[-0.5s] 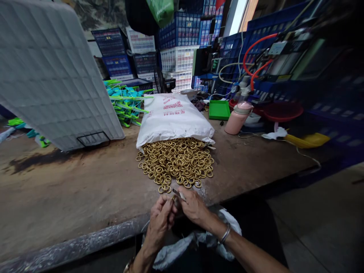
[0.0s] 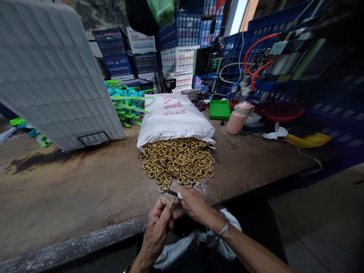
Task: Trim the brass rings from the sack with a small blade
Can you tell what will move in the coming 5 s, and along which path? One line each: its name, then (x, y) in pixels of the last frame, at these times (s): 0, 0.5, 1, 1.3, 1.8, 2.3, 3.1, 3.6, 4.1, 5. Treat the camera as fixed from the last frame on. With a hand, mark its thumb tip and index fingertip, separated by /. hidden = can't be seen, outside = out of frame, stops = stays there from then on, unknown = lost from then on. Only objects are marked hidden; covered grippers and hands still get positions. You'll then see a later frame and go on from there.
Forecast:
small blade with white handle: (177, 194) (166, 188) (171, 187) (162, 192) (174, 182) (177, 184) (173, 191) (169, 196) (156, 189) (167, 192)
handful of brass rings: hidden (158, 216) (150, 213) (146, 213) hidden hidden hidden hidden (137, 222) hidden
brass ring: hidden hidden hidden hidden (167, 187) (167, 191) (165, 194) (164, 199) hidden hidden
left hand: (171, 202)/(170, 210) (160, 200)/(162, 196) (152, 196)/(153, 201) (148, 194)/(149, 198) (157, 189)/(157, 188) (166, 188)/(167, 191) (164, 192)/(166, 200) (164, 197)/(164, 206) (139, 203)/(142, 209) (158, 195)/(159, 201)
right hand: (185, 200)/(178, 197) (170, 191)/(169, 186) (172, 189)/(168, 186) (167, 194)/(164, 189) (169, 182)/(170, 188) (169, 184)/(170, 189) (173, 193)/(172, 197) (178, 201)/(171, 197) (163, 194)/(157, 188) (161, 194)/(164, 197)

